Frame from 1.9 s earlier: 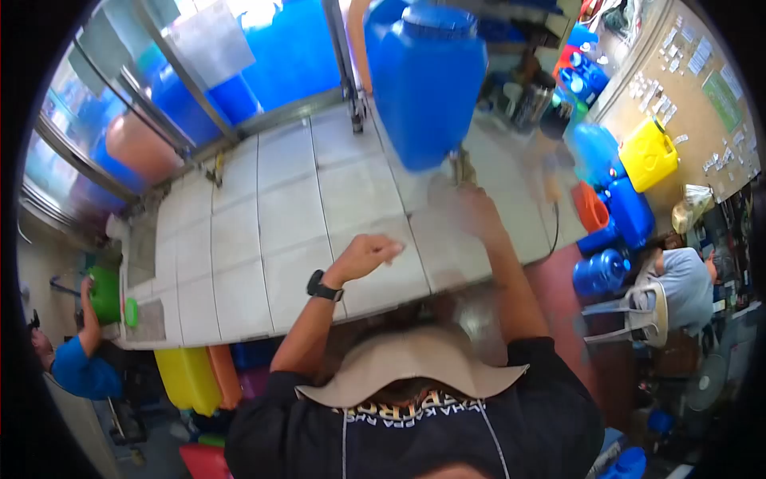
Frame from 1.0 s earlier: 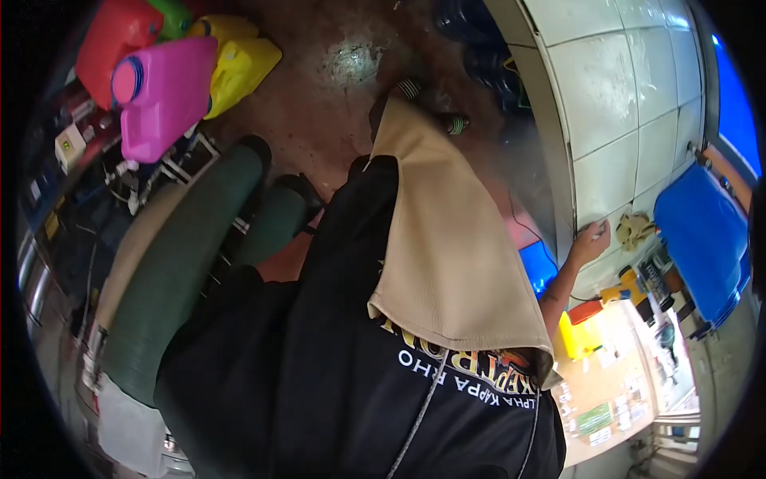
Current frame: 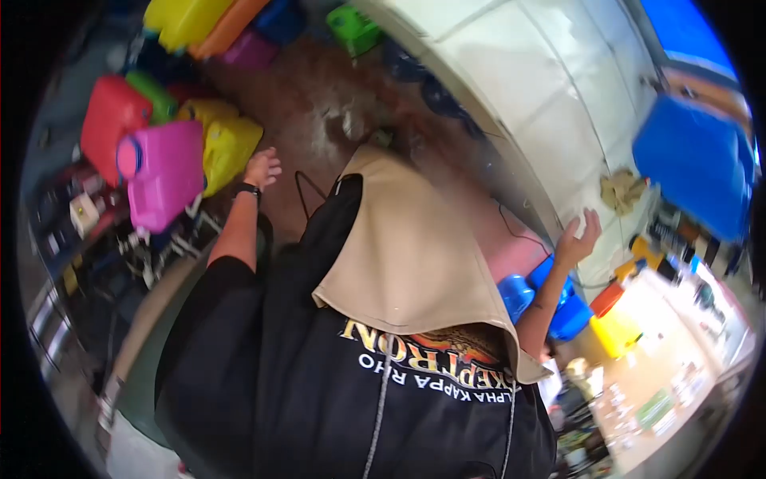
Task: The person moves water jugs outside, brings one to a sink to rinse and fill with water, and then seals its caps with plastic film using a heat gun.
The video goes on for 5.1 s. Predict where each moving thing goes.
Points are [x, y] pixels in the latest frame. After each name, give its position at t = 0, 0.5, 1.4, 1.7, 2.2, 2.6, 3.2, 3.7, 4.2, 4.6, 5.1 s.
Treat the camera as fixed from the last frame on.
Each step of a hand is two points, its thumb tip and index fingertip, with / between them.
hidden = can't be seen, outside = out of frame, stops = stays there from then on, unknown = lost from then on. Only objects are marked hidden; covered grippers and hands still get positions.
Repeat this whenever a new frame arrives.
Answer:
left hand: [274, 150]/[275, 151] [589, 280]/[580, 278] [608, 353]/[607, 346] [603, 332]/[605, 322] [630, 318]/[628, 308] [660, 270]/[659, 261] [692, 239]/[691, 233] [704, 175]/[699, 172] [686, 126]/[684, 130] [688, 83]/[682, 83] [707, 72]/[697, 74]
right hand: [578, 217]/[589, 210] [456, 283]/[458, 282] [506, 349]/[506, 348] [539, 339]/[539, 339] [614, 299]/[611, 294] [620, 273]/[618, 272] [651, 224]/[648, 226] [691, 175]/[689, 174] [688, 157]/[686, 158] [695, 102]/[691, 102] [674, 29]/[671, 28]

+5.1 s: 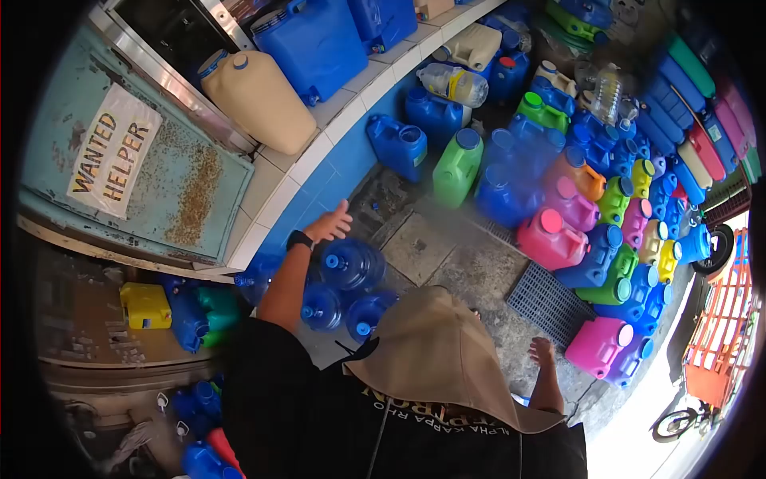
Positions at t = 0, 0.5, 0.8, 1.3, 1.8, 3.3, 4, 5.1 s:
beige water jug: [257, 102] [257, 102] [260, 98] [266, 101] [310, 100] [564, 347] [584, 327] [584, 330]
left hand: [345, 203]/[350, 221] [221, 52]/[225, 47] [234, 59]/[236, 54] [247, 62]/[249, 56] [303, 73]/[320, 70] [578, 366]/[578, 362] [596, 350]/[601, 349] [423, 41]/[424, 35]
right hand: [537, 340]/[534, 338] [503, 275]/[501, 278] [473, 264]/[470, 267] [445, 242]/[445, 241] [449, 211]/[449, 212] [446, 322]/[442, 318] [521, 412]/[513, 411] [520, 336]/[518, 335]

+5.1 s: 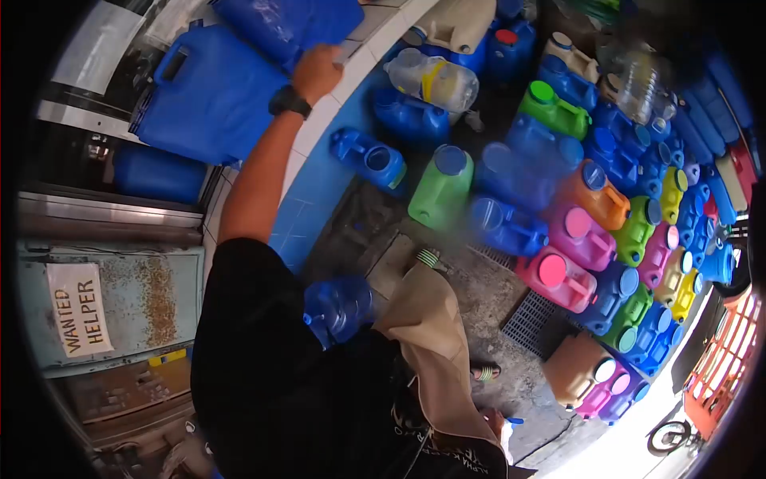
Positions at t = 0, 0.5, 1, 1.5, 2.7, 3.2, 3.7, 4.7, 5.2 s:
blue water jug with beige cap: [209, 96] [215, 91] [231, 106] [420, 295] [563, 359] [578, 367] [570, 355] [554, 352] [554, 352]
left hand: [337, 64]/[339, 50] [184, 64]/[182, 64] [165, 129]/[195, 101] [356, 304]/[355, 287] [548, 370]/[549, 366] [571, 357]/[568, 350] [568, 367]/[562, 362] [588, 379]/[582, 374] [566, 412]/[562, 407]
right hand: [488, 411]/[489, 405] [516, 261]/[517, 258] [480, 345]/[480, 343] [437, 398]/[437, 394] [387, 409]/[384, 404] [535, 416]/[533, 413] [568, 413]/[568, 401] [564, 415]/[559, 411] [561, 439]/[561, 435]

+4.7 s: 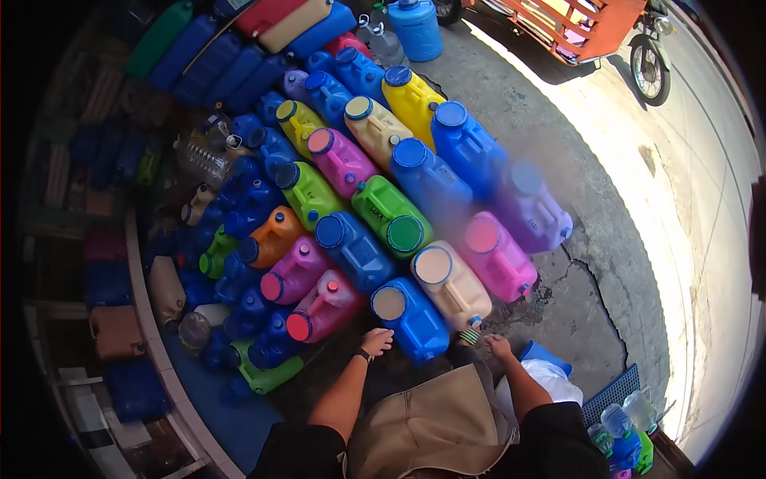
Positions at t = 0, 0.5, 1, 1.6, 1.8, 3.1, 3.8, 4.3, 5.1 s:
left hand: [393, 332]/[391, 334] [372, 398]/[374, 395] [315, 438]/[316, 435] [473, 475]/[472, 466] [490, 471]/[488, 465] [550, 403]/[544, 401] [392, 466]/[390, 464] [322, 476]/[326, 473] [243, 465]/[248, 465]
right hand: [485, 335]/[484, 335] [490, 369]/[489, 364] [440, 472]/[441, 467] outside outside outside [563, 469]/[561, 468] [433, 458]/[434, 451] [296, 416]/[299, 414]

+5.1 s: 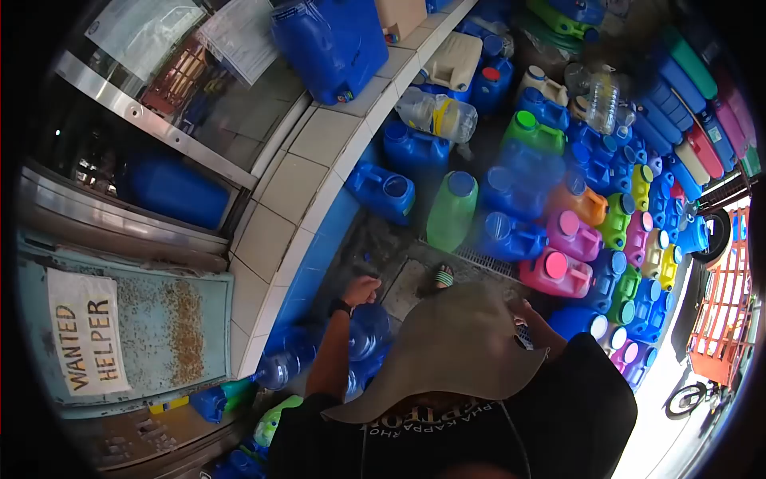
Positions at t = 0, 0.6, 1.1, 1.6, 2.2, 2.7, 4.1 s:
dark blue water jug with plastic-wrapped cap: [332, 46] [334, 35] [339, 41] [314, 103] [378, 179] [497, 332] [520, 313]
left hand: [378, 282]/[378, 285] outside outside [284, 49]/[317, 51] [378, 171]/[405, 172] [499, 342]/[503, 335] [532, 275]/[530, 272]
right hand: [506, 313]/[506, 313] [498, 296]/[496, 297] [423, 187]/[425, 183] [401, 134]/[376, 131] [457, 247]/[434, 236] [476, 395]/[469, 392] [473, 419]/[470, 416]

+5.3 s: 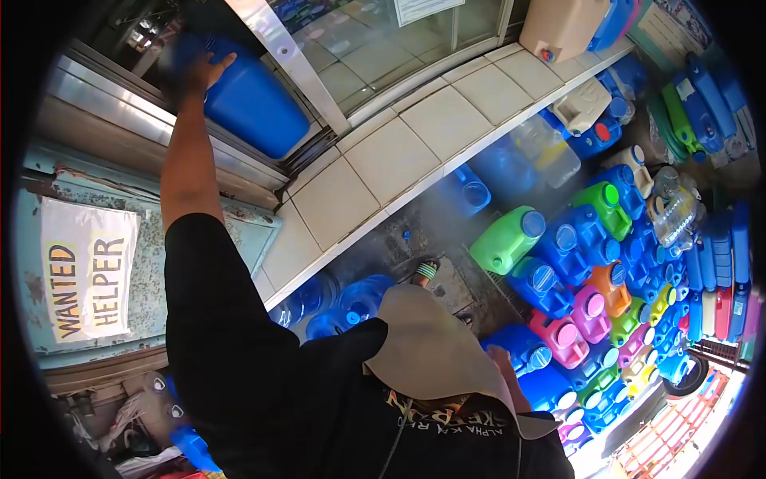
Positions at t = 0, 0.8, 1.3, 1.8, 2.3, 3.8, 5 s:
blue water jug with sealed blue cap: [251, 102] [288, 127] [299, 164] [361, 192] [460, 258] [449, 198] [486, 351]
left hand: [233, 55]/[208, 53] [257, 90]/[233, 86] [259, 119]/[254, 134] [306, 196]/[314, 163] [469, 287]/[466, 265] [439, 198]/[439, 202] [476, 381]/[473, 375]
right hand: [488, 345]/[487, 345] [522, 328]/[520, 328] [484, 260]/[484, 258] [448, 187]/[417, 195] [491, 276]/[468, 263] [486, 383]/[481, 387] [420, 461]/[421, 459]

